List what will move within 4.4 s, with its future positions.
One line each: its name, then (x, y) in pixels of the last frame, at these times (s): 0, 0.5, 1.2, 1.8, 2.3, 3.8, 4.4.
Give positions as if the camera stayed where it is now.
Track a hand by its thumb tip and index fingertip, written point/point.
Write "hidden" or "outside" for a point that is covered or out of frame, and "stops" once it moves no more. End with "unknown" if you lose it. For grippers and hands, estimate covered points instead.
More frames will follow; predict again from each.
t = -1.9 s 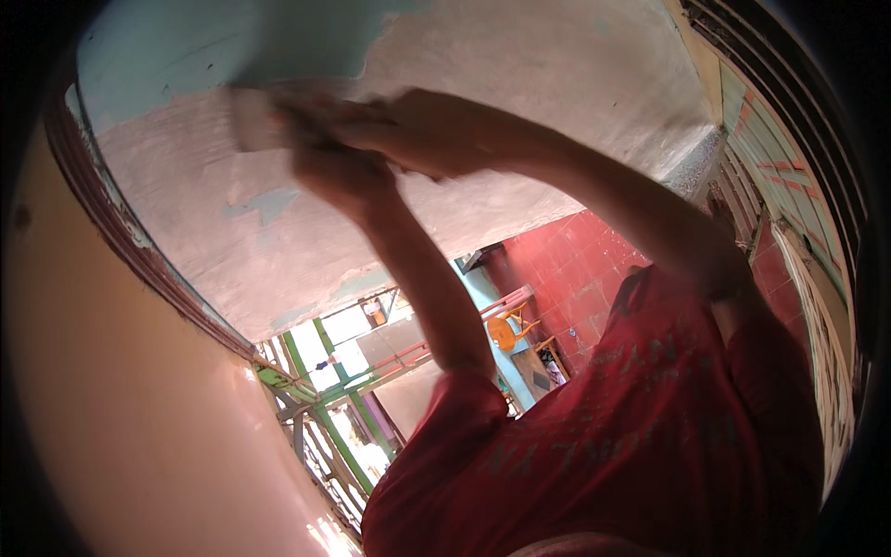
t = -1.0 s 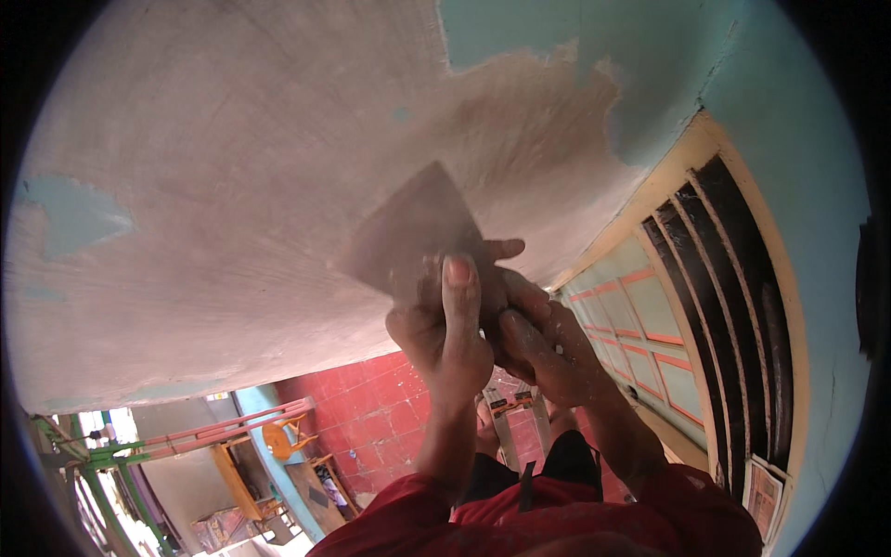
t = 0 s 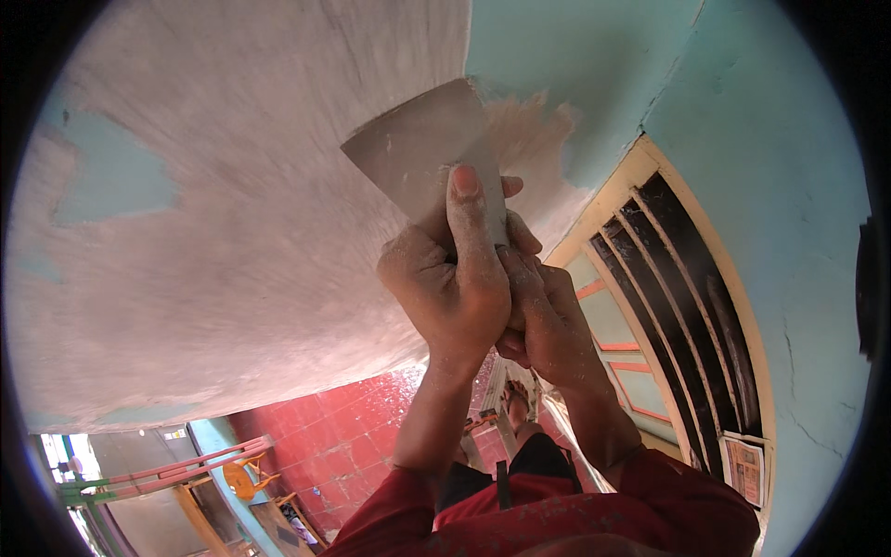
wide metal paint scraper: (434, 160) (441, 170) (436, 78) (446, 5) outside hidden hidden
left hand: (459, 169)/(507, 192) (466, 166)/(515, 195) (472, 82)/(534, 130) (493, 1)/(555, 71) outside/(571, 40) unknown
right hand: (506, 247)/(469, 293) (516, 245)/(486, 305) (545, 185)/(520, 277) (572, 161)/(539, 251) (603, 123)/(554, 211) outside unknown

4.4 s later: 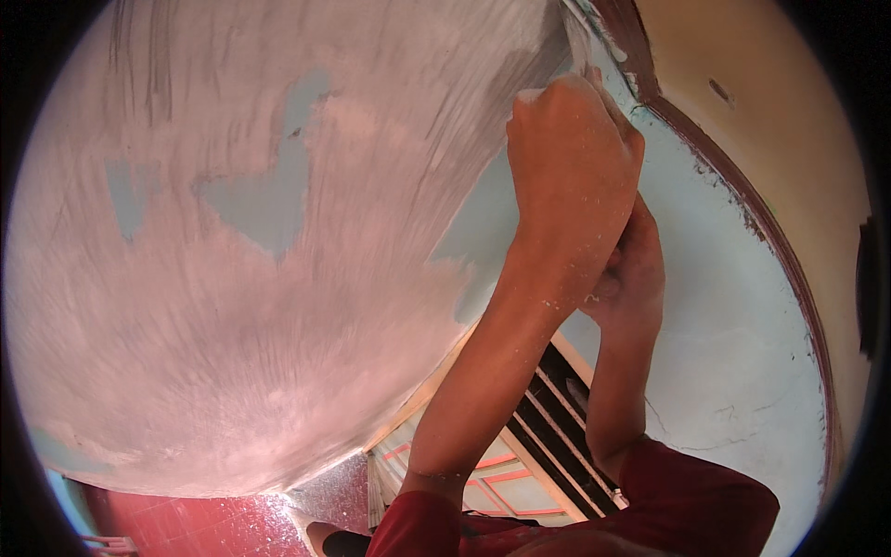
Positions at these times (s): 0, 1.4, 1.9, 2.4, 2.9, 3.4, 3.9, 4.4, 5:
wide metal paint scraper: (578, 49) (386, 331) (393, 305) (382, 315) (383, 300) (390, 291) (387, 281) (408, 267) (448, 220)
left hand: (600, 97)/(592, 136) (426, 340)/(446, 343) (427, 320)/(445, 334) (418, 325)/(435, 348) (422, 313)/(439, 344) (433, 302)/(446, 335) (432, 289)/(446, 328) (444, 279)/(462, 317) (488, 232)/(497, 275)
right hand: (608, 184)/(580, 183) (430, 394)/(426, 398) (430, 370)/(414, 404) (424, 377)/(397, 403) (426, 369)/(403, 399) (429, 358)/(400, 384) (421, 366)/(396, 372) (445, 332)/(414, 364) (474, 305)/(468, 341)

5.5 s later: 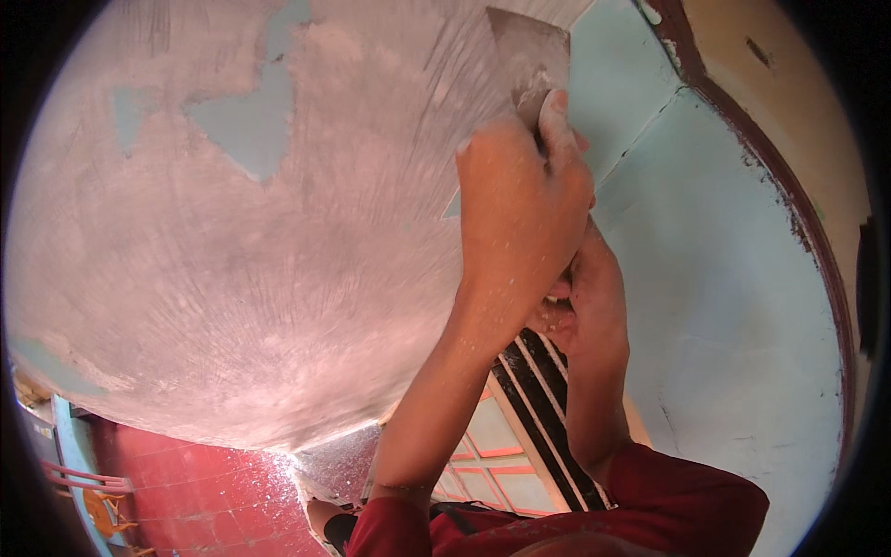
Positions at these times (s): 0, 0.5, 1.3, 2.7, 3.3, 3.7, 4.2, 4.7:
wide metal paint scraper: (532, 70) (566, 49) (395, 281) (406, 228) (413, 195) (431, 173) (480, 110) (542, 61)
left hand: (558, 114)/(570, 170) (593, 84)/(589, 144) (416, 279)/(432, 300) (447, 223)/(455, 286) (450, 195)/(449, 263) (453, 170)/(446, 238) (474, 109)/(464, 190) (521, 35)/(487, 110)
right hand: (562, 201)/(530, 240) (606, 172)/(576, 198) (419, 327)/(400, 357) (437, 322)/(405, 352) (436, 313)/(391, 308) (464, 307)/(404, 294) (496, 265)/(443, 295) (548, 203)/(477, 248)

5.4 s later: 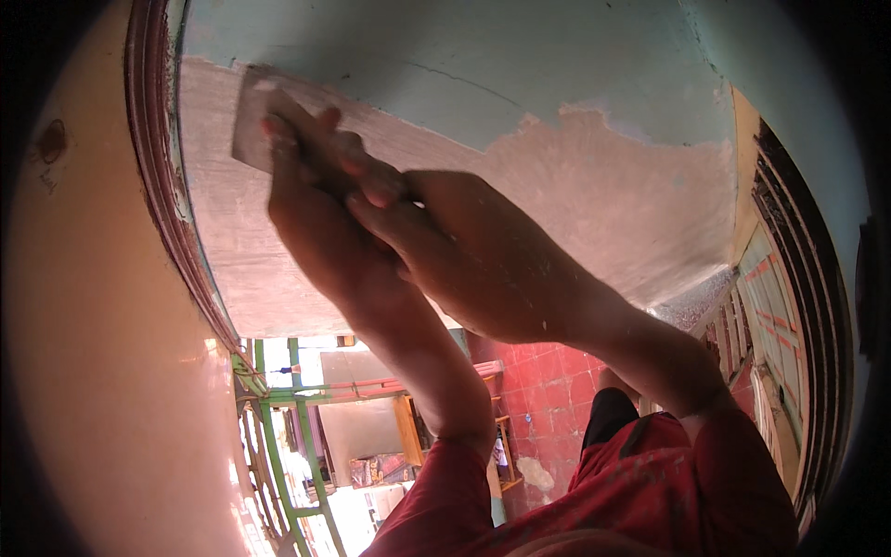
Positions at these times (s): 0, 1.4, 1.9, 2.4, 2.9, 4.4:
wide metal paint scraper: (276, 123) (238, 103) (256, 106) (505, 212) (511, 192) (507, 169)
left hand: (261, 129)/(327, 119) (224, 123)/(288, 106) (246, 131)/(309, 118) (510, 224)/(556, 226) (504, 195)/(555, 200) (482, 174)/(540, 179)
right hand: (368, 200)/(388, 246) (309, 187)/(343, 227) (333, 178)/(360, 213) (561, 256)/(570, 285) (568, 232)/(577, 264) (560, 220)/(573, 226)

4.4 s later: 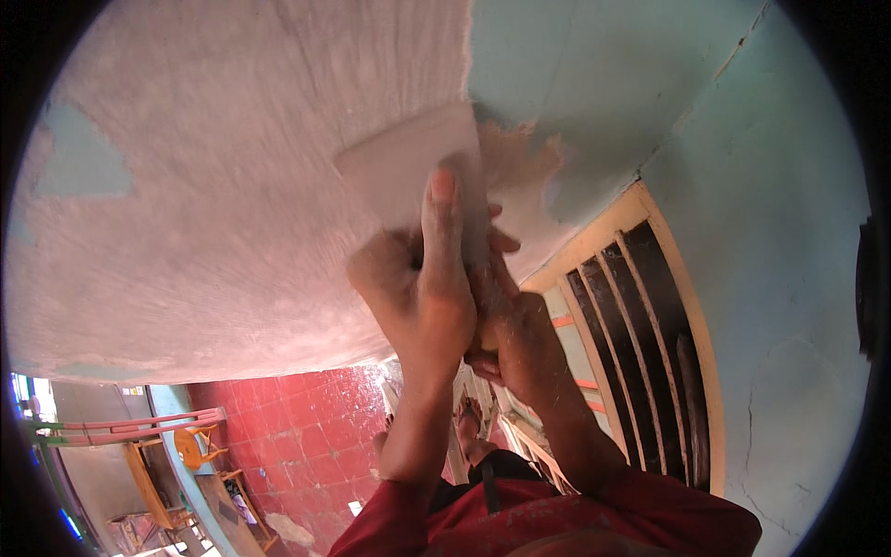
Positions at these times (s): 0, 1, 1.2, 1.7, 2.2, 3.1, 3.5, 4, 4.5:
wide metal paint scraper: (425, 174) (398, 21) (405, 140) (394, 87) outside hidden hidden hidden hidden
left hand: (442, 162)/(485, 207) outside/(506, 71) (433, 99)/(487, 165) (420, 60)/(465, 128) outside/(415, 83) unknown
right hand: (472, 269)/(449, 278) (520, 161)/(499, 292) (476, 256)/(481, 343) (470, 231)/(459, 336) (454, 237)/(391, 308) outside/(477, 222) unknown

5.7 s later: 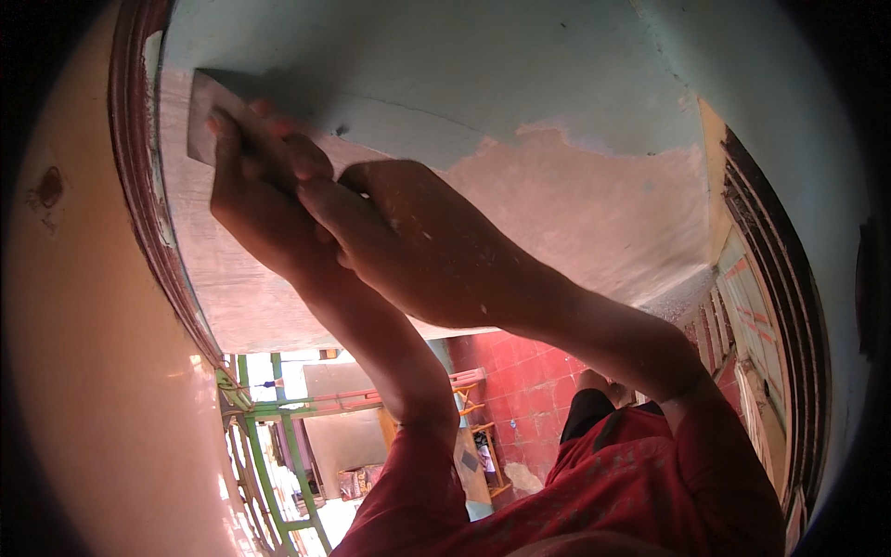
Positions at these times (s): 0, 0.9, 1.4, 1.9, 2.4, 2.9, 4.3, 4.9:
wide metal paint scraper: (230, 121) (659, 330) (550, 303) (567, 223) (263, 84) (209, 117) (184, 87) (172, 105)
left hand: (199, 118)/(250, 101) (605, 330)/(618, 315) (555, 307)/(580, 301) (585, 254)/(611, 239) (291, 153)/(353, 76) (222, 148)/(295, 135) (209, 117)/(278, 119) (201, 131)/(265, 134)
right hand: (289, 181)/(336, 243) (652, 345)/(654, 354) (589, 353)/(585, 361) (610, 297)/(627, 264) (396, 179)/(375, 96) (293, 181)/(274, 100) (283, 123)/(280, 43) (267, 148)/(268, 67)

